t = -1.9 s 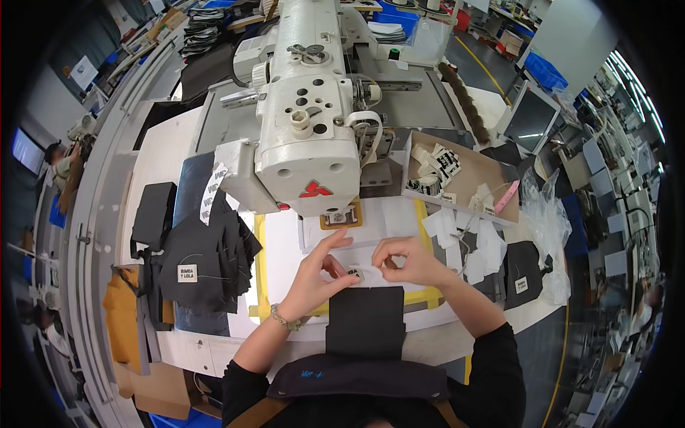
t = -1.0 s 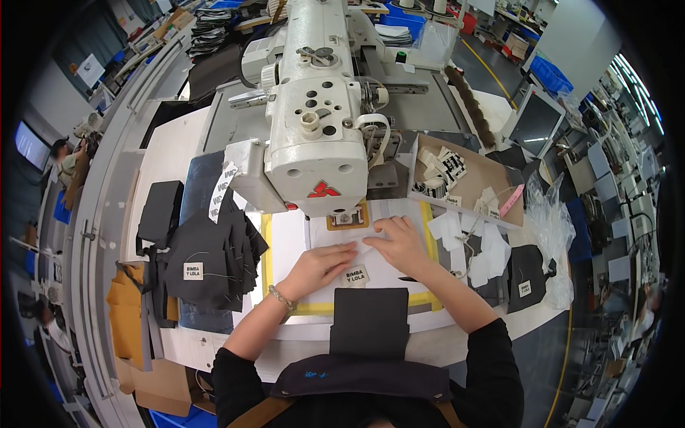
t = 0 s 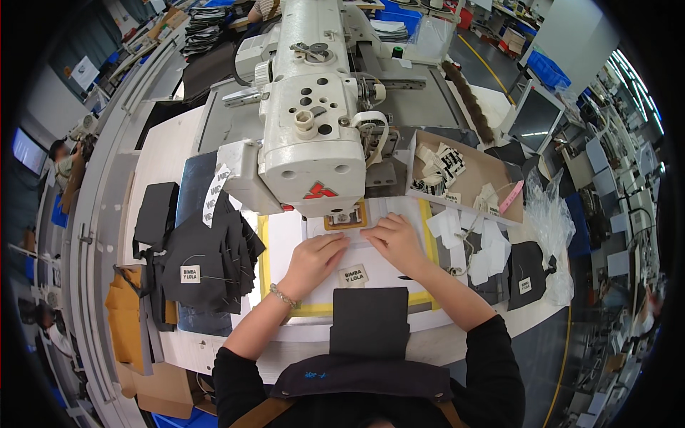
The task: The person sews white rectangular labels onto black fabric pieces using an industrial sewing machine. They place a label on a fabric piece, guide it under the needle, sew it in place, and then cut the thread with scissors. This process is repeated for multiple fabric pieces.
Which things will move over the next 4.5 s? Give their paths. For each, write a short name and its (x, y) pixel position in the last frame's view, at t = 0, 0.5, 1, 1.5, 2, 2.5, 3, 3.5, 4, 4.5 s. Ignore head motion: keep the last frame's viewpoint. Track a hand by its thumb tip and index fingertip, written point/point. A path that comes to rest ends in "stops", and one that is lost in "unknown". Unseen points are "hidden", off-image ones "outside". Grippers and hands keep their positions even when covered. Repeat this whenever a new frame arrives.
small translucent white backing sheet: (353, 238) (352, 235) (349, 230) (345, 224) hidden hidden hidden (345, 217) stops
left hand: (342, 251)/(347, 244) (348, 272)/(354, 251) (344, 264)/(345, 240) (352, 269)/(348, 234) (359, 262)/(356, 228) (367, 255)/(356, 216) (366, 253)/(361, 219) (389, 299)/(391, 295) (391, 297)/(390, 296) (374, 316)/(385, 309)
right hand: (370, 240)/(366, 236) (374, 244)/(366, 236) (368, 247)/(361, 227) (362, 250)/(360, 229) (362, 251)/(364, 236) (362, 254)/(363, 236) (369, 252)/(369, 233) (426, 259)/(425, 248) (430, 259)/(428, 250) (402, 337)/(391, 331)

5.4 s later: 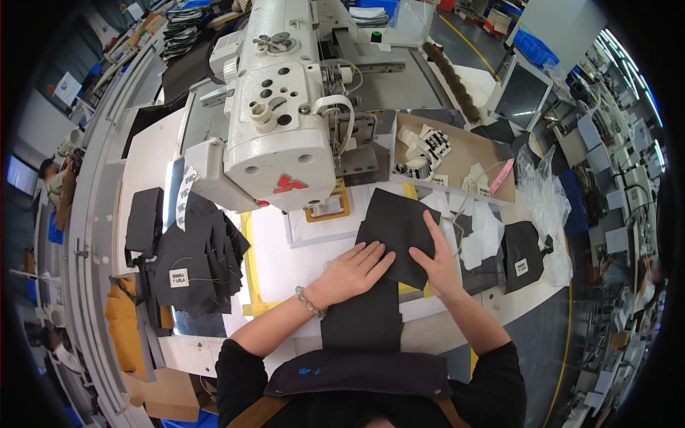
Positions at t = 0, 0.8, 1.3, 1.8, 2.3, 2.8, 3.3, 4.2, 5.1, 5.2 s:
black fabric piece: (398, 235) (382, 226) (354, 214) (329, 211) stops
left hand: (374, 271)/(387, 255) (336, 260)/(346, 251) (312, 245)/(318, 233) (304, 244)/(307, 230) (303, 249)/(294, 238) (303, 250)/(295, 243) (302, 250)/(296, 244) (306, 250)/(295, 246) (305, 256)/(303, 242) (304, 255)/(303, 241)
right hand: (410, 252)/(424, 211) (400, 245)/(412, 195) (371, 248)/(366, 216) (361, 241)/(359, 222) (362, 241)/(358, 223) (364, 241)/(358, 225) (367, 237)/(367, 228) (365, 231)/(360, 211) (367, 247)/(365, 227) (367, 247)/(365, 226)

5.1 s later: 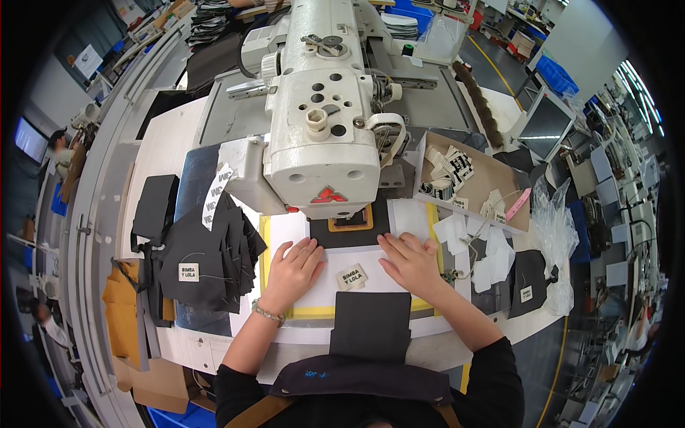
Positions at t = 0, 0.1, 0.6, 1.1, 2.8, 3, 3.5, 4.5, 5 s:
left hand: (320, 263)/(320, 249) (319, 263)/(321, 249) (316, 262)/(313, 249) (313, 257)/(313, 253) (312, 258)/(319, 245) (312, 259)/(319, 246) (312, 260)/(320, 248) (320, 266)/(323, 255) (346, 291)/(351, 278)
right hand: (383, 261)/(384, 241) (383, 260)/(384, 241) (396, 251)/(394, 239) (399, 253)/(392, 242) (389, 237)/(383, 214) (388, 235)/(381, 212) (397, 259)/(387, 243) (396, 266)/(389, 254) (375, 285)/(372, 267)

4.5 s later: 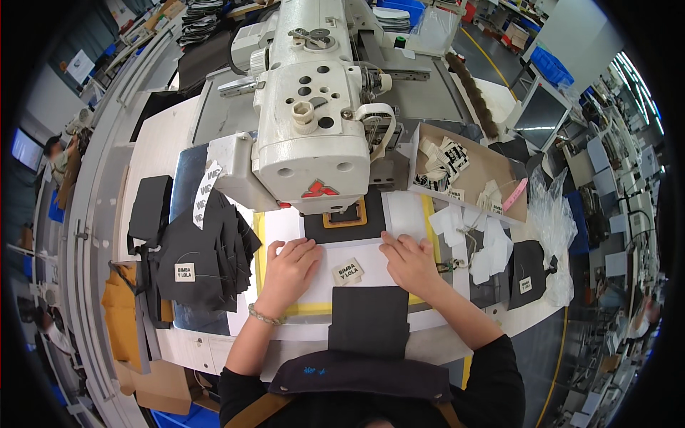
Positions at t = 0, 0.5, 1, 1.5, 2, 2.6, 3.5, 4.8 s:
white BIMBA Y LOLA label: (348, 272) (353, 273) (351, 268) (347, 247) (344, 216) (345, 216) (345, 214) (337, 217)
left hand: (316, 262)/(318, 252) (343, 287)/(347, 274) (345, 281)/(347, 273) (337, 255)/(338, 245) (332, 232)/(339, 223) (336, 237)/(341, 219) (346, 252)/(340, 218) (344, 247)/(319, 208)
right hand: (392, 260)/(385, 248) (372, 280)/(368, 262) (363, 279)/(358, 266) (359, 250)/(360, 246) (357, 223)/(354, 217) (356, 222)/(353, 215) (354, 246)/(349, 221) (361, 237)/(346, 220)

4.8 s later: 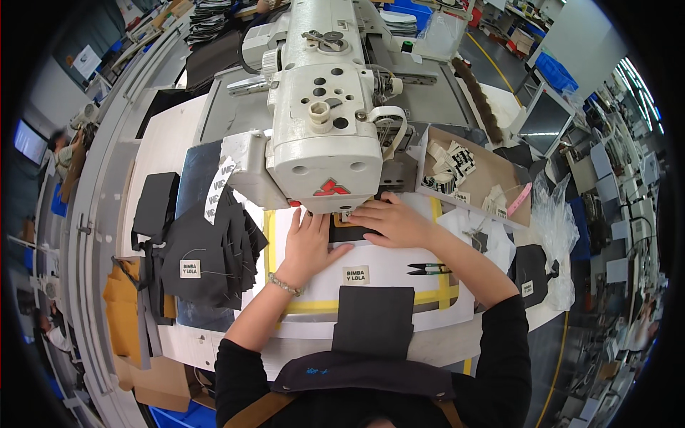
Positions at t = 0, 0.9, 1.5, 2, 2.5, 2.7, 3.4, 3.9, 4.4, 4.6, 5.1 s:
left hand: (350, 246)/(326, 207) (349, 247)/(327, 208) (351, 247)/(327, 205) (349, 248)/(326, 208) (349, 248)/(328, 208) (348, 248)/(327, 208) (339, 237)/(322, 200) (340, 236)/(321, 202) (315, 235)/(307, 215) (320, 234)/(323, 219) (329, 233)/(340, 220)

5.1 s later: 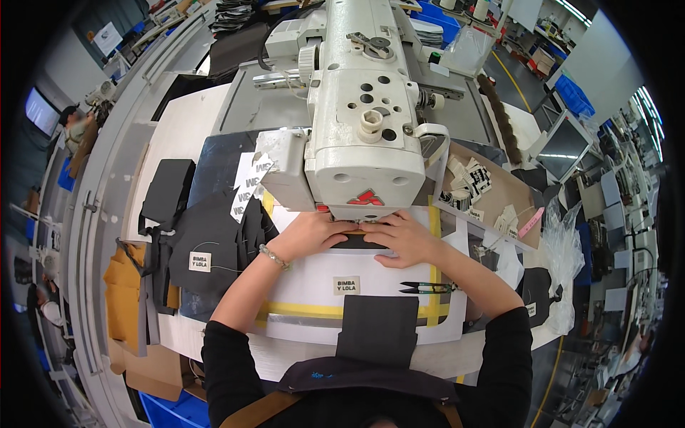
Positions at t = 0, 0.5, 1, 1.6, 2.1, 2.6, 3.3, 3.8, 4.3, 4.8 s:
green-handled thread snips: (427, 288) (427, 288) (427, 288) (408, 253) (390, 223) (383, 227) (386, 227) (387, 222) (385, 226) (386, 228)
left hand: (344, 238)/(356, 227) (347, 238)/(358, 227) (339, 237)/(337, 212) (339, 238)/(348, 224) stops
right hand: (377, 258)/(370, 239) (382, 247)/(380, 234) (436, 300)/(440, 281) (405, 259)/(411, 247) (385, 229)/(385, 218) (382, 233)/(382, 224) (379, 234)/(380, 224) (379, 226)/(379, 215) (378, 229)/(378, 219) (376, 231)/(378, 219)

